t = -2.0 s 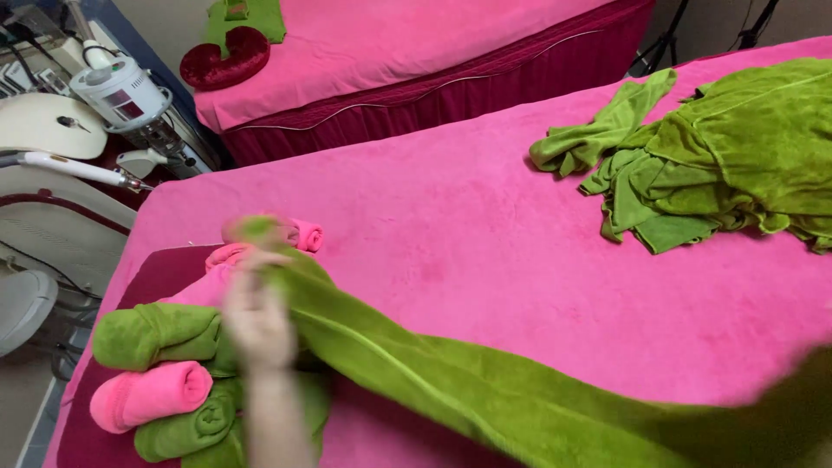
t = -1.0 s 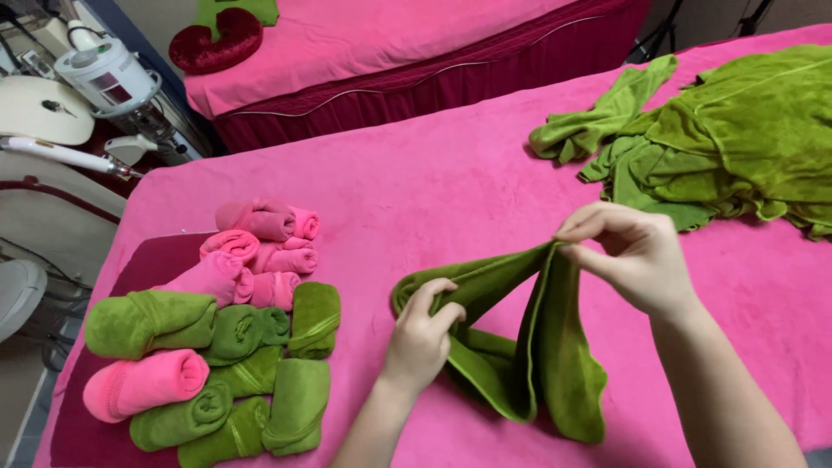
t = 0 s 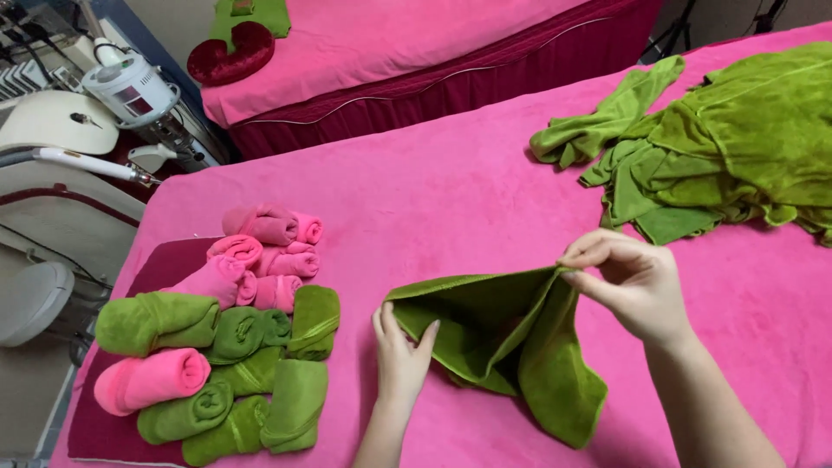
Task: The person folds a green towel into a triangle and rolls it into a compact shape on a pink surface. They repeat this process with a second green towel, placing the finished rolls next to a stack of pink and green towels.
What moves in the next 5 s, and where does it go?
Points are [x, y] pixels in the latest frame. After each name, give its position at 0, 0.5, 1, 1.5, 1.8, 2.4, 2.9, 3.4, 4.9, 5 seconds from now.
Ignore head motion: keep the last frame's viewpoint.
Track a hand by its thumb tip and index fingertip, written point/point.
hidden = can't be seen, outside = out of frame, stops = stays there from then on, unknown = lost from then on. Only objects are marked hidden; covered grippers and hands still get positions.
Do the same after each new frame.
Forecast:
green towel: [507, 338] [513, 328] [507, 327] [502, 307] [492, 290] [452, 202] [484, 286] [492, 318] [473, 283] [475, 284]
left hand: [435, 323]/[392, 301] [415, 345]/[415, 315] [351, 327]/[342, 303] [302, 294]/[300, 301] [261, 284]/[266, 285] [269, 166]/[269, 165] [386, 389]/[389, 389] [375, 278]/[369, 276] [425, 387]/[436, 367] [408, 389]/[418, 371]
right hand: [564, 275]/[568, 269] [568, 251]/[576, 247] [622, 246]/[632, 238] [681, 219]/[694, 207] [718, 210]/[737, 197] [618, 97]/[640, 73] [621, 333]/[620, 323] [566, 260]/[568, 255] [599, 351]/[587, 340] [600, 356]/[589, 344]

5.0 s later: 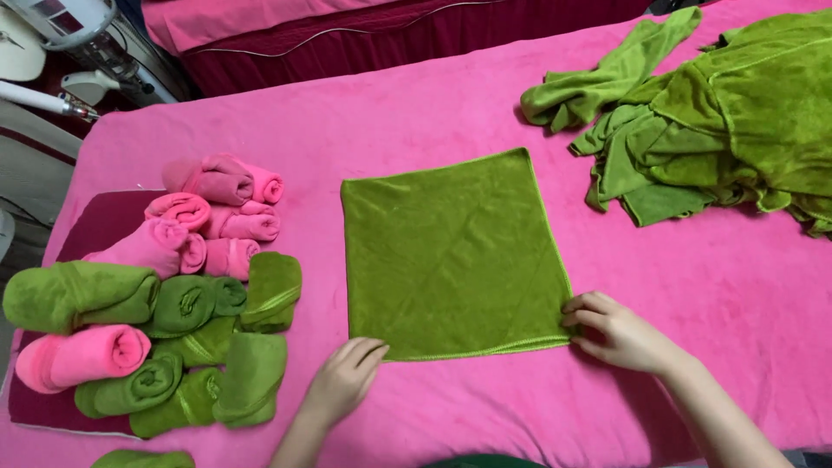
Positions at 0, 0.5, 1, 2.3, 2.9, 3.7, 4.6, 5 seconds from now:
green towel: [451, 257] [452, 261] [451, 267] [452, 269] [450, 267] [394, 238] [404, 228] [448, 268]
left hand: [375, 366]/[386, 347] [346, 372]/[359, 361] [357, 377]/[357, 378] [365, 259]/[340, 233] [360, 379]/[365, 356] [352, 376]/[352, 370] [359, 353]/[343, 340] [318, 334]/[318, 329]
right hand: [572, 340]/[563, 327] [577, 338]/[572, 331] [572, 349]/[575, 347] [543, 224]/[552, 196] [576, 340]/[567, 328] [364, 160]/[352, 164] [500, 162]/[504, 147] [601, 249]/[597, 234]

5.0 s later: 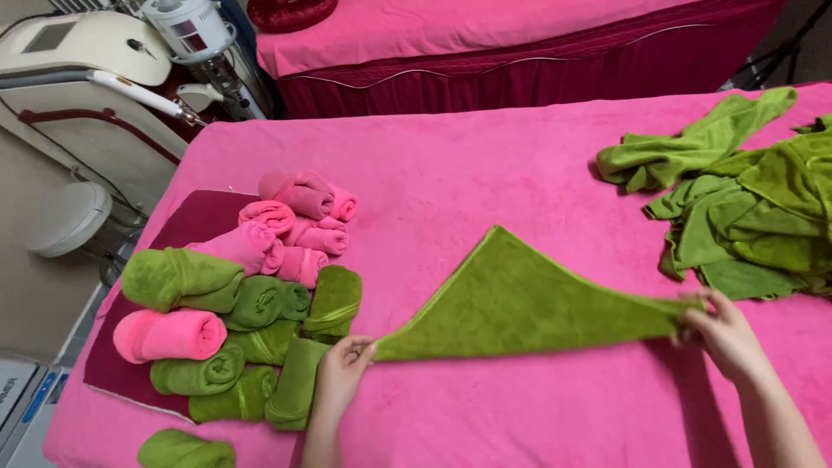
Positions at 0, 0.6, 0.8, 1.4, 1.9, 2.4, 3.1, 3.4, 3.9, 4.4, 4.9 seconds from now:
left hand: [374, 349]/[373, 344] [383, 373]/[382, 365] [379, 371]/[379, 364] [380, 363]/[381, 364] [390, 350]/[389, 354] [390, 364]/[391, 357] [385, 352]/[387, 353] [391, 336]/[390, 330] [533, 268]/[524, 238] [530, 270]/[522, 239] [528, 266]/[518, 236]
right hand: [675, 314]/[671, 298] [505, 232]/[501, 224] [503, 230]/[496, 224] [507, 229]/[505, 222] [506, 223]/[501, 215] [531, 261]/[533, 268] [502, 224]/[503, 224] [533, 223]/[537, 210] [662, 326]/[657, 317] [534, 324]/[543, 291] [592, 320]/[593, 287]

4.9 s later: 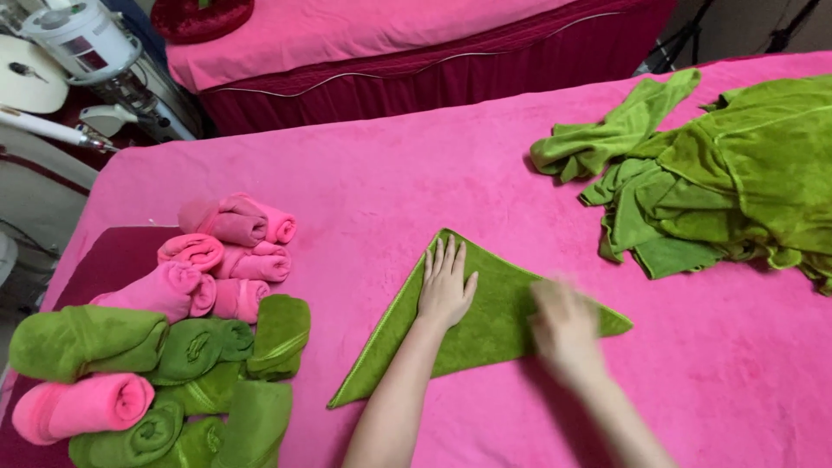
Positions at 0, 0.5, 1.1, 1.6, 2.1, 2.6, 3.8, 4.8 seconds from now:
green towel: [465, 316] [463, 325] [471, 319] [476, 314] [467, 317] [481, 312] [471, 294] [478, 310]
left hand: [475, 271]/[462, 242] [358, 375]/[347, 355] [345, 375]/[341, 373] [337, 328]/[335, 321] [380, 198]/[384, 180] [478, 321]/[477, 287] [491, 346]/[484, 293] [454, 393]/[476, 374]
right hand: [541, 318]/[538, 286] [432, 264]/[431, 232] [463, 267]/[450, 253] [481, 370]/[467, 325] [504, 361]/[487, 332] [513, 368]/[512, 315] [446, 193]/[444, 165] [554, 453]/[530, 438]

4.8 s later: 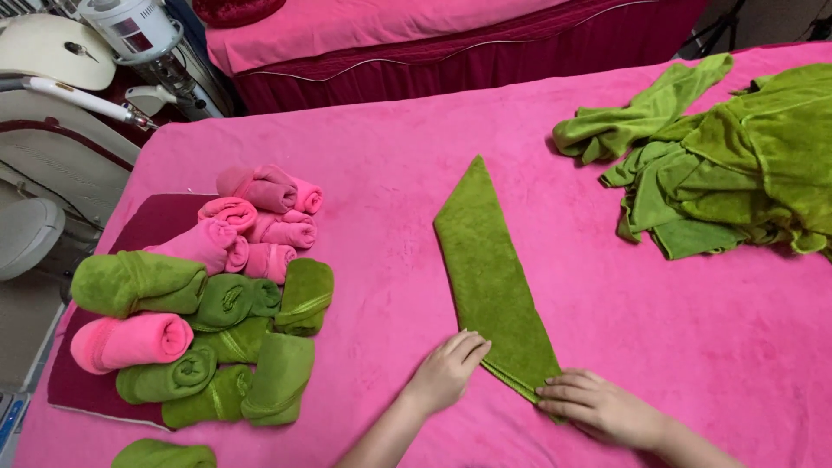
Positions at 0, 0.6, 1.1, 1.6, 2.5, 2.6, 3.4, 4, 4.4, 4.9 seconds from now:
green towel: [494, 286] [480, 258] [476, 250] [479, 251] [479, 248] [477, 247] [479, 245] [484, 286] [480, 300] [479, 291]
left hand: [466, 361]/[488, 344] [473, 340]/[464, 324] [487, 340]/[493, 298] [487, 349]/[492, 299] [470, 300]/[462, 307] [470, 295]/[460, 308] [480, 324]/[471, 292] [456, 356]/[463, 331] [463, 358]/[457, 335] [459, 318]/[456, 306]
right hand: [562, 420]/[538, 405] [476, 264]/[470, 256] [471, 264]/[461, 251] [461, 199]/[456, 177] [508, 302]/[509, 289] [507, 298]/[509, 286] [519, 307]/[503, 287] [512, 348]/[503, 334] [505, 352]/[494, 339] [498, 318]/[503, 324]

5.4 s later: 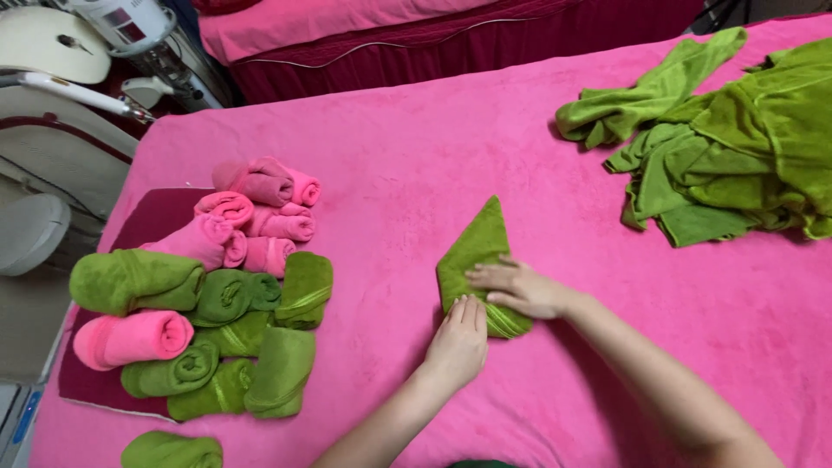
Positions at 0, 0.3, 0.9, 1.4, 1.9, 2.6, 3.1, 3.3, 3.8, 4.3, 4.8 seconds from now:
green towel: [481, 276] [480, 278] [480, 274] [477, 265] [473, 258] [469, 252] [465, 228] [466, 216] [474, 225] [484, 300] [483, 310]
left hand: [480, 335]/[480, 303] [474, 324]/[475, 299] [459, 324]/[470, 292] [460, 278]/[454, 263] [456, 248]/[452, 253] [451, 236]/[452, 244] [480, 258]/[488, 233] [474, 252]/[484, 208] [491, 249]/[452, 203] [480, 328]/[466, 295] [471, 327]/[465, 328]
right hand: [487, 293]/[468, 282] [480, 233]/[470, 209] [513, 323]/[503, 298] [501, 276]/[501, 280] [490, 289]/[480, 260] [485, 283]/[476, 254] [479, 215]/[479, 218] [497, 195]/[492, 192] [532, 260]/[546, 227] [485, 313]/[482, 305] [479, 309]/[489, 313]

